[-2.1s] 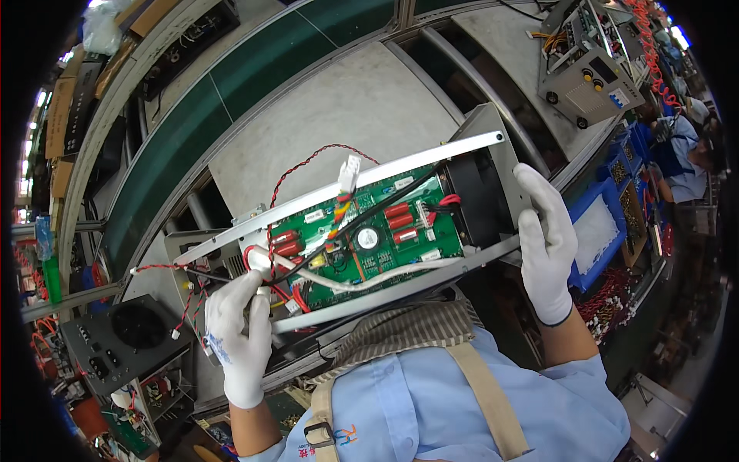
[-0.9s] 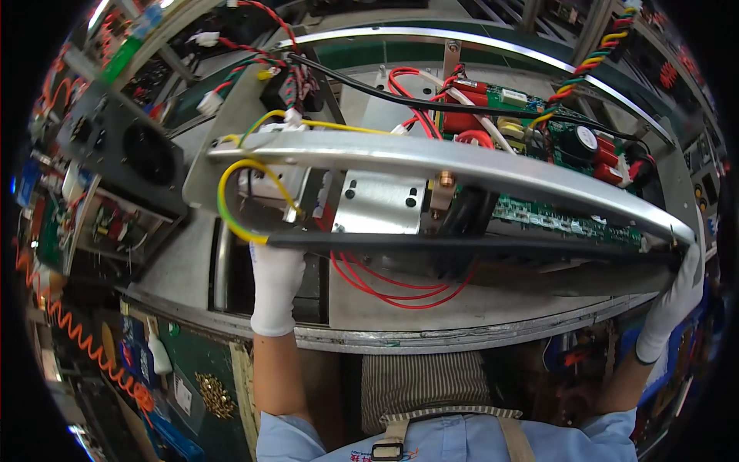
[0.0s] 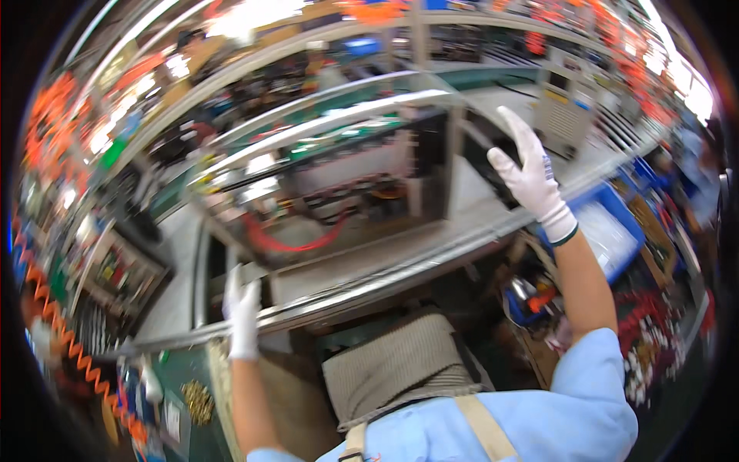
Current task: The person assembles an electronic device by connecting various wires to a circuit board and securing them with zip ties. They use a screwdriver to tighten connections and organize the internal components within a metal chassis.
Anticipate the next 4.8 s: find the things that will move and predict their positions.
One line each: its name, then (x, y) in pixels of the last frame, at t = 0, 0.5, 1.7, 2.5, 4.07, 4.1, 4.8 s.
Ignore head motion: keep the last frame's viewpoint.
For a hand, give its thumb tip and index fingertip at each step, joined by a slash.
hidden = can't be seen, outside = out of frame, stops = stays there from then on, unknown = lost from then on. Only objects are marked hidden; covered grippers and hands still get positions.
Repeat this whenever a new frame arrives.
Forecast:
bunch of white zip ties: hidden hidden hidden (327, 290) (291, 108) (293, 105) (316, 106)
left hand: (253, 283)/(239, 266) (277, 289)/(272, 272) (262, 315)/(258, 299) (343, 286)/(361, 301) (287, 121)/(289, 126) (289, 121)/(292, 127) (318, 123)/(313, 133)
right hand: (491, 152)/(504, 111) (565, 229)/(564, 221) (664, 159)/(660, 159) (360, 290)/(350, 261) (351, 112)/(373, 117) (350, 112)/(373, 118) (351, 108)/(372, 129)

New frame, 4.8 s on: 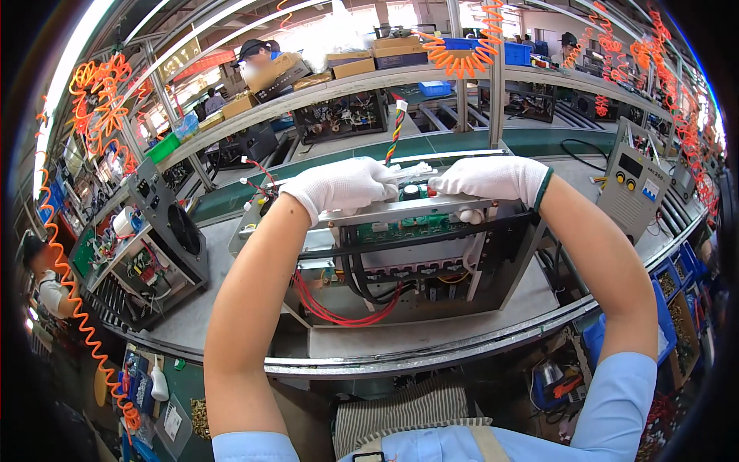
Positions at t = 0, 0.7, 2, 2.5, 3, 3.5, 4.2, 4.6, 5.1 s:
bunch of white zip ties: (395, 174) (390, 134) (409, 158) (365, 173) (344, 177) (283, 153) (407, 192) (386, 248) (382, 246)
white-sleeved red cable with connector: hidden (405, 163) (351, 144) (390, 190) (363, 202) (314, 201) (336, 190) stops
left hand: (395, 196)/(386, 204) (382, 160)/(386, 166) (400, 165)/(397, 161) (357, 190)/(354, 187) (343, 206)/(338, 215) (289, 173)/(299, 173) (401, 197)/(397, 193) (413, 261)/(414, 253) (418, 246)/(417, 237)
right hand: (434, 186)/(451, 213) (433, 162)/(437, 180) (430, 164)/(433, 172) (427, 187)/(426, 190) (438, 238)/(435, 214) (438, 246)/(429, 206) (435, 223)/(416, 202) (443, 225)/(423, 198) (437, 222)/(413, 170)

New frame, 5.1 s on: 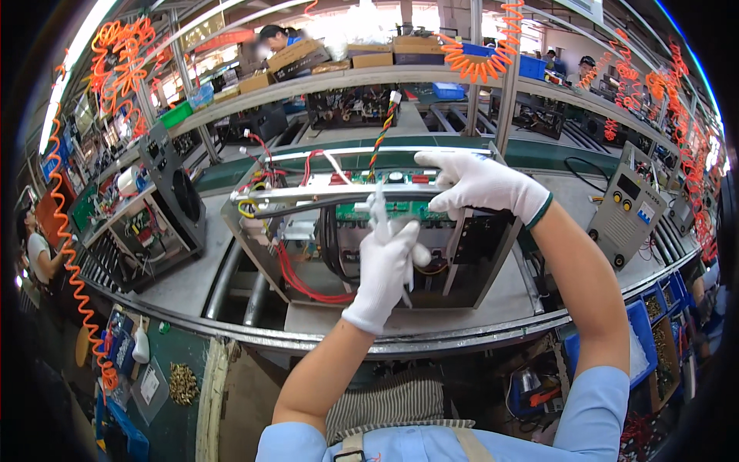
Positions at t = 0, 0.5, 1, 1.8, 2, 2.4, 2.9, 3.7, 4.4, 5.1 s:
bunch of white zip ties: (381, 225) (426, 212) (406, 190) (422, 190) (419, 191) (443, 173) (433, 198) (397, 332) (345, 146) (285, 141)
white-sleeved red cable with connector: (336, 166) (336, 166) (336, 166) (336, 166) (336, 166) (336, 166) (336, 166) (336, 166) (357, 173) (343, 164)
single white zip tie: hidden (428, 190) (451, 188) (455, 185) (452, 186) (457, 188) (459, 194) (465, 199) hidden hidden
single white zip tie: hidden hidden hidden hidden hidden hidden hidden (424, 329) (389, 172) hidden
left hand: (414, 229)/(415, 222) (437, 215)/(444, 221) (440, 207)/(447, 198) (452, 199)/(454, 210) (450, 198)/(452, 209) (446, 178)/(431, 187) (461, 212)/(459, 218) (388, 346)/(404, 350) (335, 168)/(336, 170) (275, 154)/(274, 151)
right hand: (434, 208)/(418, 159) (443, 208)/(427, 188) (449, 219)/(433, 190) (451, 214)/(436, 187) (448, 215)/(434, 188) (454, 209)/(440, 195) (461, 214)/(441, 188) (436, 331)/(438, 316) (394, 179)/(425, 199) (400, 189)/(394, 182)

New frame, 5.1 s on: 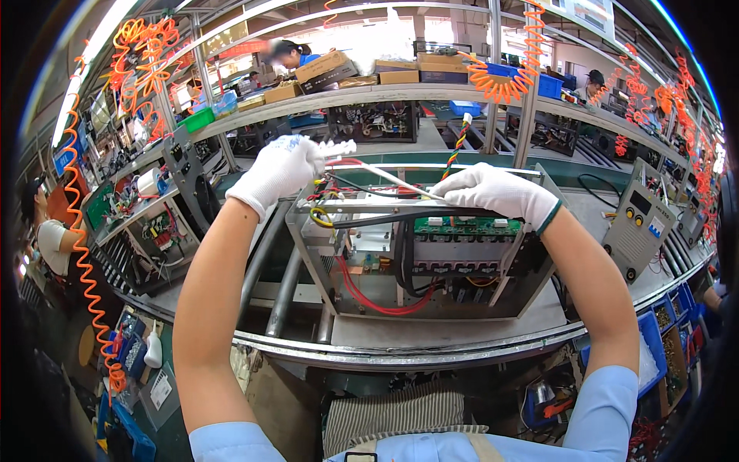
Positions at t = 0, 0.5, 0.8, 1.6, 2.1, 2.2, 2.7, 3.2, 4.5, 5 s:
bunch of white zip ties: (326, 151) (256, 173) (394, 245) (406, 234) (400, 213) (389, 199) (391, 208) (424, 184) (328, 164) (296, 146)
white-sleeved red cable with connector: (390, 178) (392, 195) (376, 199) (382, 196) (390, 191) (390, 191) (390, 191) (390, 191) (392, 162) (374, 162)
single white zip tie: hidden hidden hidden (426, 217) (443, 207) (440, 203) (437, 203) (446, 209) hidden hidden
left hand: (316, 164)/(313, 161) (281, 184)/(289, 185) (420, 243)/(428, 240) (430, 227)/(439, 228) (432, 214)/(437, 207) (422, 206)/(431, 206) (425, 214)/(430, 221) (430, 194)/(416, 199) (329, 189)/(328, 186) (316, 166)/(320, 153)
right hand: (445, 204)/(435, 197) (419, 224)/(415, 219) (413, 219)/(403, 209) (426, 217)/(423, 207) (442, 221)/(432, 202) (436, 226)/(428, 206) (433, 224)/(426, 198) (442, 218)/(427, 201) (380, 131)/(377, 156) (350, 178)/(346, 191)

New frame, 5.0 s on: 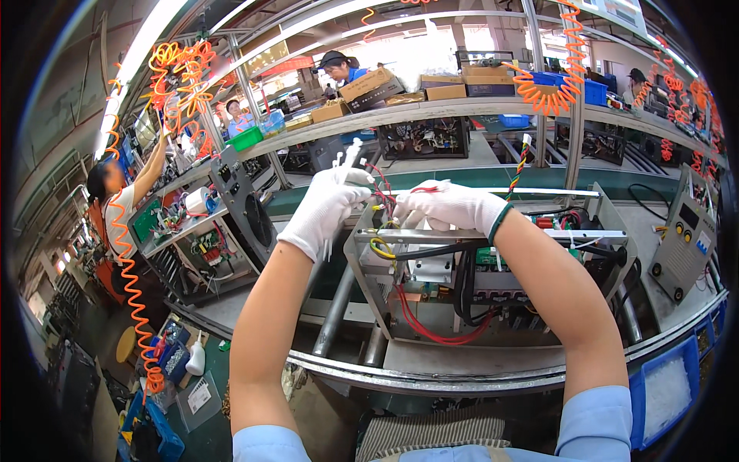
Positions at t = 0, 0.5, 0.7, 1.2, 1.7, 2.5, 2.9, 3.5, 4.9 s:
bunch of white zip ties: (344, 173) (336, 183) (402, 199) (409, 196) (436, 194) (372, 197) (363, 185) (368, 186) (401, 378)
white-sleeved red cable with connector: (425, 193) (429, 222) (442, 217) (462, 214) (450, 218) (431, 224) (429, 216) (427, 233) (440, 218)
left hand: (366, 194)/(370, 180) (347, 196)/(348, 187) (405, 218)/(404, 213) (407, 225)/(411, 223) (442, 213)/(437, 177) (379, 209)/(375, 215) (374, 192)/(367, 205) (367, 203)/(367, 191) (419, 354)/(425, 327)
right hand: (401, 207)/(398, 220) (407, 215)/(413, 219) (425, 208)/(432, 211) (454, 210)/(453, 207) (431, 215)/(441, 202) (459, 228)/(452, 219) (459, 224)/(456, 221) (447, 270)/(441, 236) (652, 358)/(671, 315)

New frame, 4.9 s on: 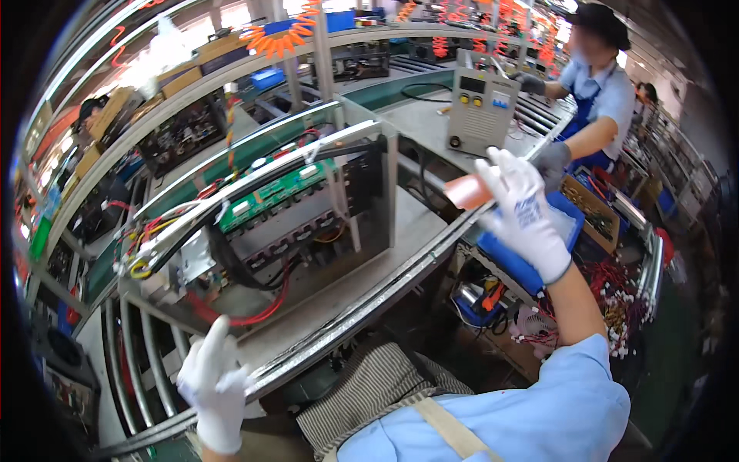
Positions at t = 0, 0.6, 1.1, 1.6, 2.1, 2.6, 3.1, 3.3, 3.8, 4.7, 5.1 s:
bunch of white zip ties: (237, 379) (229, 381) (202, 258) (201, 256) (206, 257) (200, 268) (217, 266) (212, 256) (197, 264) (287, 364) (229, 348)
orange insulating sheet: (469, 191) (178, 342) (184, 262) (183, 263) (186, 252) (177, 268) (191, 253) (184, 258) stops
left hand: (233, 347)/(217, 319) (224, 361)/(185, 337) (184, 263)/(178, 250) (186, 269)/(181, 244) (196, 265)/(192, 252) (197, 284)/(193, 251) (209, 276)/(204, 249) (208, 278)/(218, 245) (184, 286)/(193, 253) (294, 364)/(308, 350) (230, 338)/(229, 318)
right hand: (489, 211)/(484, 165) (273, 256)/(243, 235) (238, 198)/(229, 174) (246, 194)/(233, 168) (240, 210)/(235, 179) (241, 215)/(234, 181) (243, 208)/(238, 175) (247, 204)/(242, 176) (245, 205)/(238, 176) (292, 356)/(274, 349) (235, 307)/(231, 300)

